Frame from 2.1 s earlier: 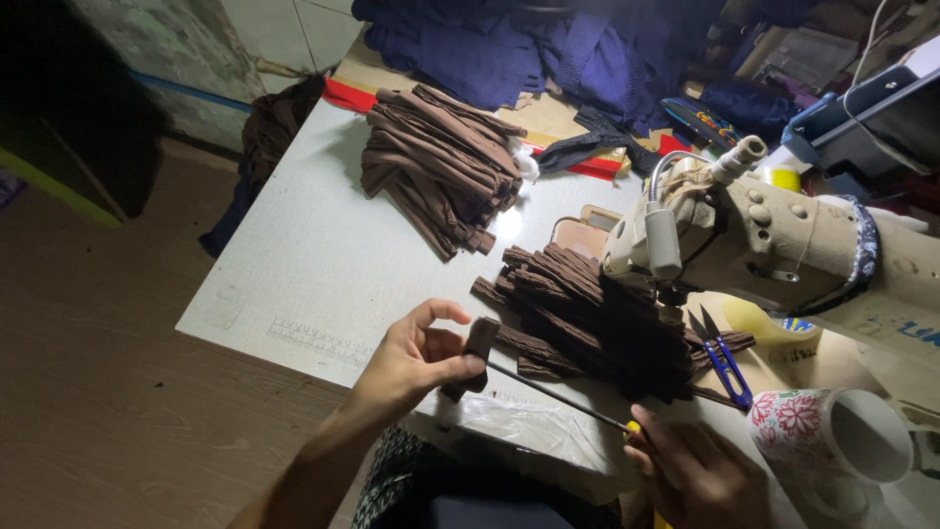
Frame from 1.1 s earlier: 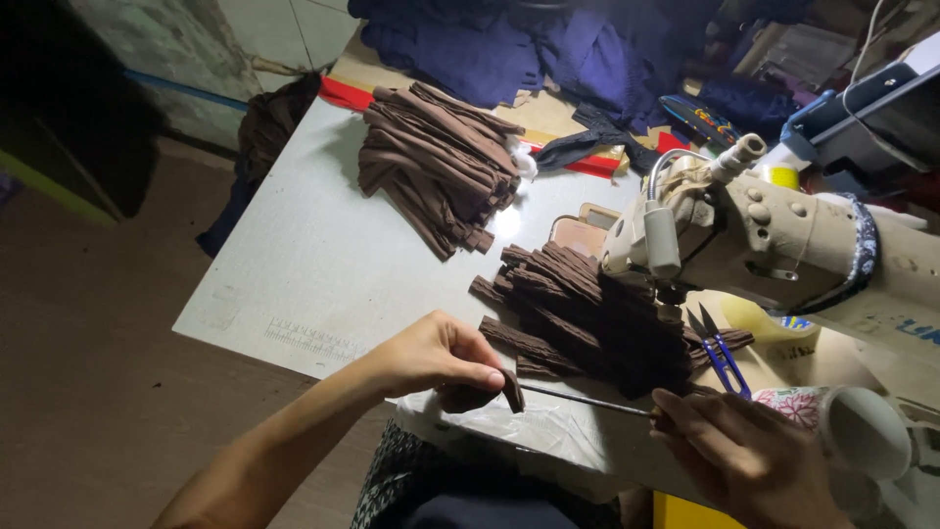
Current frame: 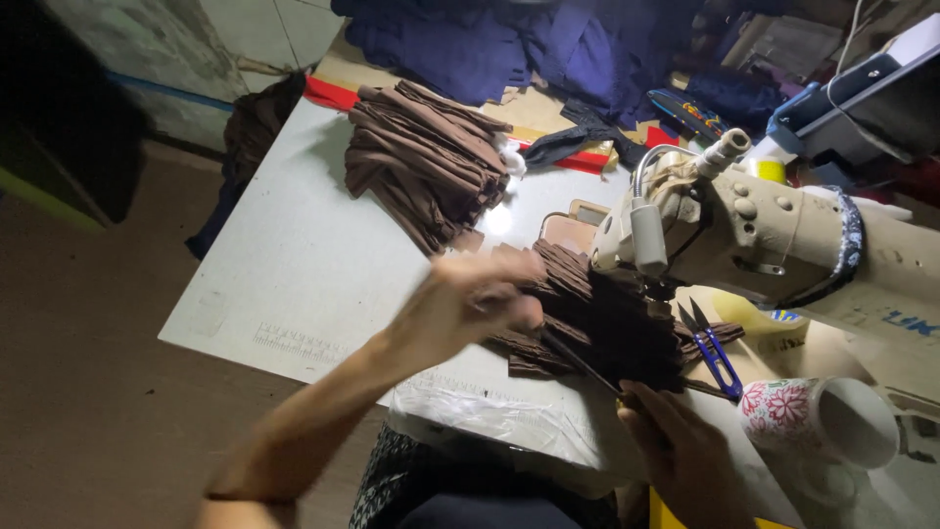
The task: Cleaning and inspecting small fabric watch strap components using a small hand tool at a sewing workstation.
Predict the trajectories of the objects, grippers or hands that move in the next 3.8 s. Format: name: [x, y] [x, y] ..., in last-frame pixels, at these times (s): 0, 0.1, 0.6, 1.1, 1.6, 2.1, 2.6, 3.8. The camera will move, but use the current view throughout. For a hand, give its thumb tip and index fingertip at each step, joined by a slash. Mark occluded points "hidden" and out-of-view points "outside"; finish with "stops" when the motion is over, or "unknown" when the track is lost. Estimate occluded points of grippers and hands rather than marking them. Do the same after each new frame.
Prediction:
yellow-handled screwdriver: [604, 384] [605, 382] [555, 391] [532, 399] [547, 391] [550, 395] [528, 409] [696, 432]
brown fabric strip: [507, 301] [522, 287] [499, 297] [499, 273] [514, 292] [533, 318] [482, 303] [587, 462]
left hand: [521, 320]/[525, 305] [474, 281]/[467, 274] [472, 274]/[527, 294] [500, 303]/[534, 332] [490, 281]/[544, 279] [541, 353]/[572, 365] [505, 314]/[542, 352] [561, 455]/[530, 478]
right hand: [627, 421]/[627, 387] [623, 416]/[623, 387] [566, 429]/[568, 390] [542, 425]/[519, 404] [563, 421]/[540, 401] [562, 421]/[537, 406] [551, 439]/[529, 420] [591, 455]/[616, 453]

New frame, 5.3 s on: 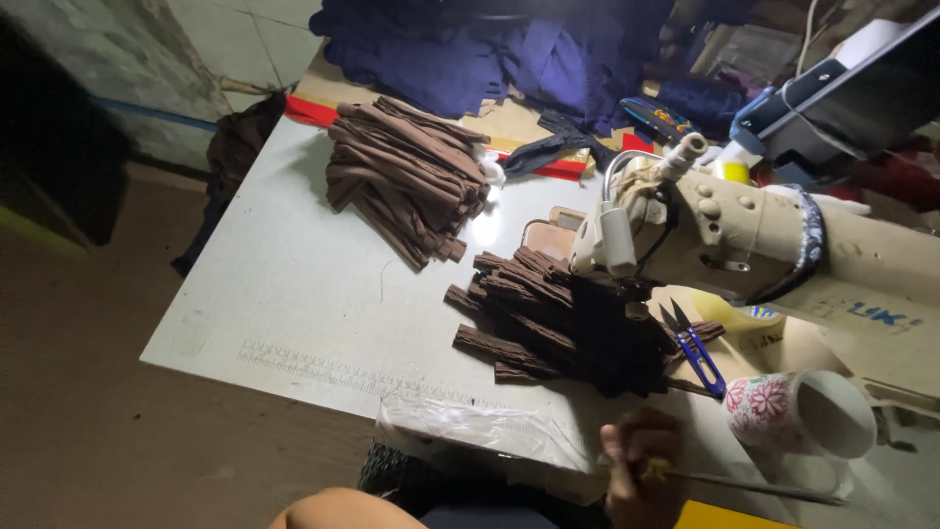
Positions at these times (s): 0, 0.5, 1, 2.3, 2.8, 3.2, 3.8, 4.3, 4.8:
yellow-handled screwdriver: [690, 476] [667, 478] [629, 462] [556, 417] [552, 410] [550, 411] [590, 411] [600, 418] [591, 431]
brown fabric strip: hidden hidden hidden [431, 339] [430, 359] [429, 362] [439, 389] [455, 390] [455, 420]
right hand: [611, 430]/[632, 465] [589, 444]/[611, 473] [561, 451]/[583, 475] [575, 450]/[573, 418] [571, 442]/[571, 405] [567, 443]/[567, 406] [623, 432]/[623, 399] [628, 437]/[632, 411] [615, 448]/[615, 423]

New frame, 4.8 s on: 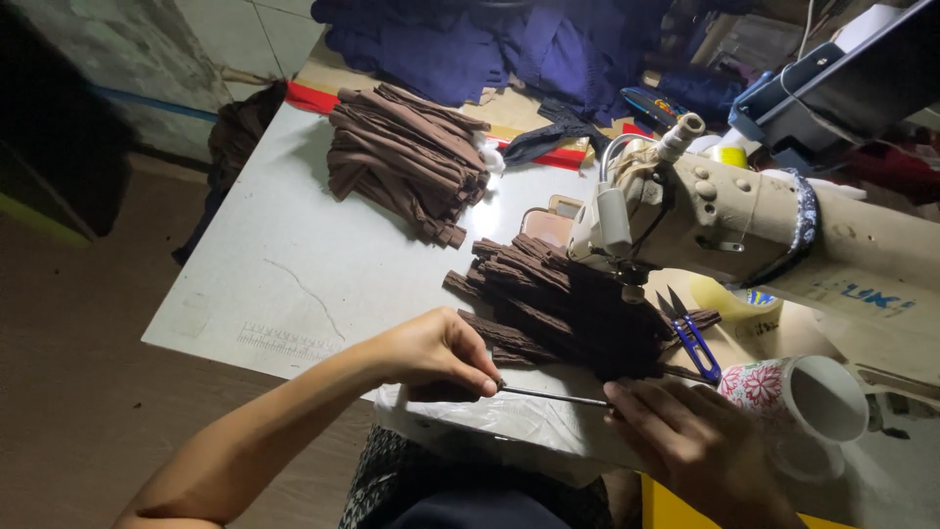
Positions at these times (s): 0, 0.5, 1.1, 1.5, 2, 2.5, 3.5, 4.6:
yellow-handled screwdriver: [585, 400] [584, 405] [583, 380] [527, 373] [505, 383] [519, 388] [530, 397] hidden
brown fabric strip: [452, 389] [442, 384] [483, 308] [460, 266] [477, 269] [486, 267] [502, 311] [579, 446]
left hand: [493, 393]/[500, 386] [475, 378]/[486, 371] [460, 287]/[469, 279] [455, 266]/[487, 274] [474, 306]/[502, 335] [471, 284]/[517, 316] [502, 307]/[532, 335] [549, 448]/[560, 443]
right hand: [608, 416]/[608, 392] [606, 422]/[607, 394] [601, 414]/[602, 382] [546, 425]/[547, 376] [525, 419]/[505, 392] [540, 429]/[520, 399] [558, 444]/[546, 407] [570, 454]/[599, 440]

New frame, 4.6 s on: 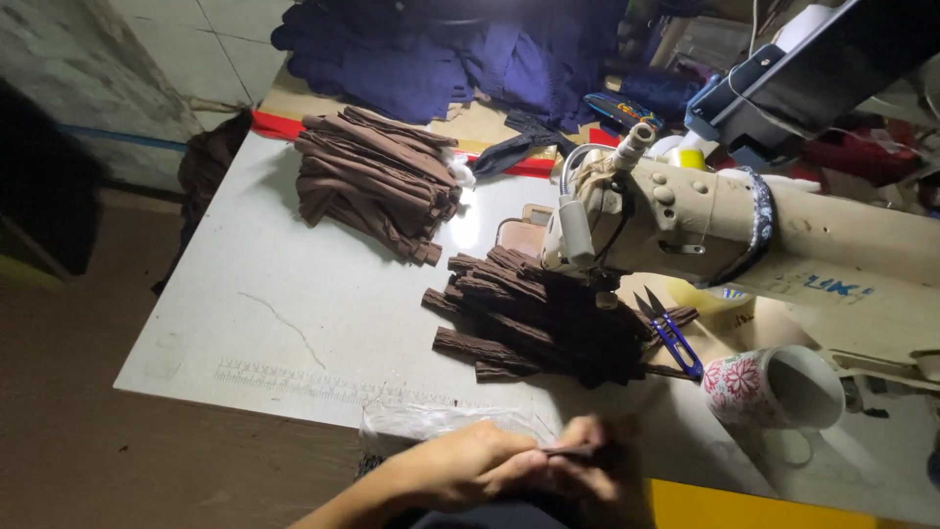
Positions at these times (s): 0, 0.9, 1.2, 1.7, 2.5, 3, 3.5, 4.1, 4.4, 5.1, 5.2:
yellow-handled screwdriver: hidden hidden [747, 441] [529, 423] [564, 389] [563, 390] [563, 396] [559, 404] [562, 394] [543, 384] [531, 388]
brown fabric strip: hidden hidden hidden [425, 383] [425, 378] [427, 382] [415, 407] [434, 402] [439, 371] [448, 307] [429, 312]
left hand: [533, 458]/[545, 452] [399, 241]/[411, 245] [380, 197]/[388, 196] [438, 357]/[437, 334] [427, 343]/[415, 318] [437, 353]/[424, 325] [470, 385]/[480, 378] [482, 394]/[486, 391] [453, 366]/[473, 363] [373, 310]/[403, 344] [398, 311]/[444, 329]
right hand: [559, 461]/[586, 445] [609, 386]/[659, 382] [638, 421]/[646, 435] [549, 461]/[549, 444] [599, 417]/[601, 379] [600, 416]/[604, 376] [599, 411]/[603, 384] [593, 418]/[591, 386] [597, 421]/[596, 383] [560, 420]/[566, 385] [550, 425]/[552, 389]

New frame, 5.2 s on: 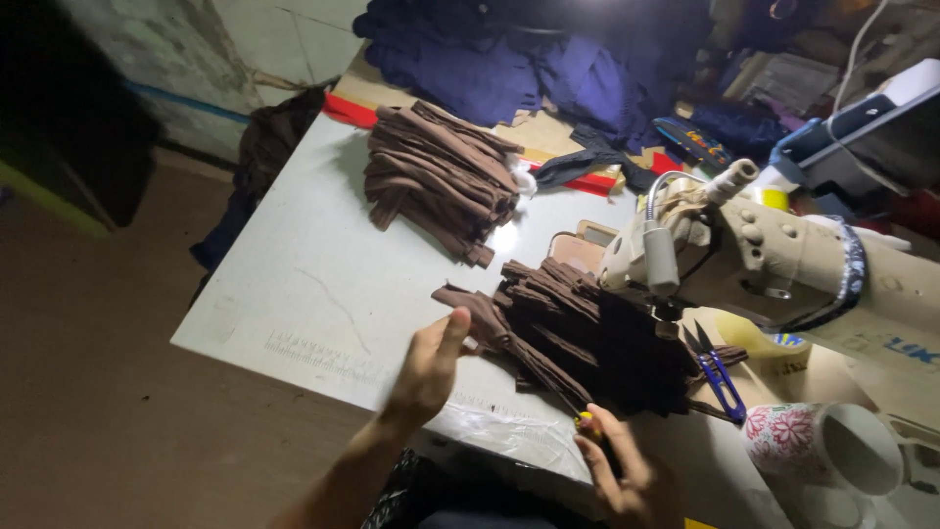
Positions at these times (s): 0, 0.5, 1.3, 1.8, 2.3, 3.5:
yellow-handled screwdriver: [568, 404] [538, 413] [541, 417] [555, 419] [553, 425] [791, 457]
brown fabric strip: [479, 314] [515, 325] [514, 339] [542, 361] [519, 342] [615, 468]
left hand: [457, 310]/[494, 333] [508, 338]/[536, 370] [498, 314]/[530, 330] [554, 368]/[576, 402] [548, 362]/[579, 373] [470, 430]/[444, 447]
right hand: [584, 444]/[590, 408] [548, 453]/[538, 425] [557, 459]/[544, 427] [565, 455]/[540, 426] [568, 461]/[553, 421] [717, 477]/[718, 484]

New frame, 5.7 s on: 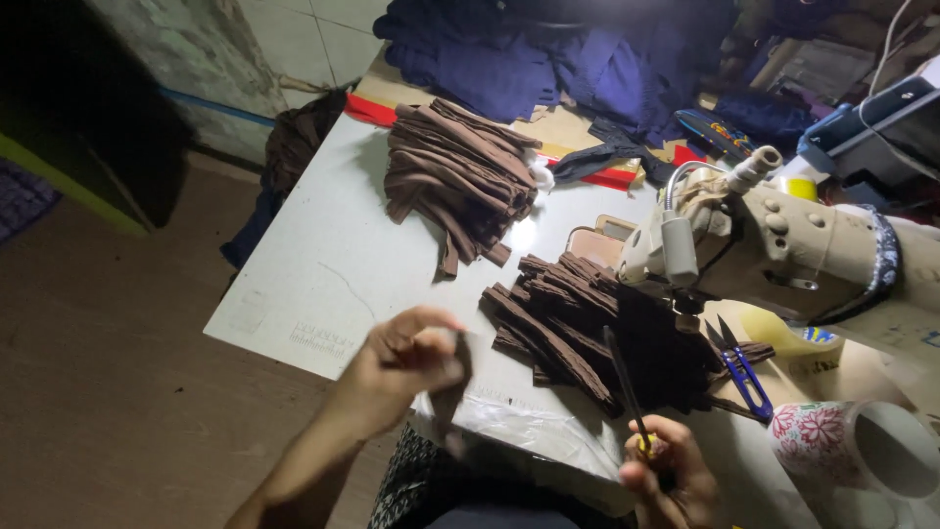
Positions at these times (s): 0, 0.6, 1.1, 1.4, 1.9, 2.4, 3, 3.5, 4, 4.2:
yellow-handled screwdriver: [637, 419] [608, 416] [609, 410] [610, 410] [611, 426] [633, 424] [625, 406] [559, 402] [542, 417] [551, 411]
brown fabric strip: [452, 389] [456, 375] [463, 377] [467, 380] [461, 408] [463, 400] [514, 326] [513, 305] [515, 288] [515, 281]
left hand: [460, 360]/[459, 332] [462, 357]/[445, 332] [468, 356]/[448, 340] [475, 362]/[457, 343] [511, 400]/[511, 391] [509, 393]/[522, 383] [489, 325]/[513, 357] [497, 288]/[529, 308] [502, 313]/[547, 321] [519, 327]/[571, 345]
right hand: [634, 458]/[636, 431] [629, 434]/[631, 397] [630, 422]/[634, 389] [634, 425]/[636, 390] [636, 427]/[633, 391] [658, 436]/[655, 401] [626, 424]/[643, 391] [574, 453]/[578, 404] [557, 461]/[544, 418] [570, 458]/[546, 413]

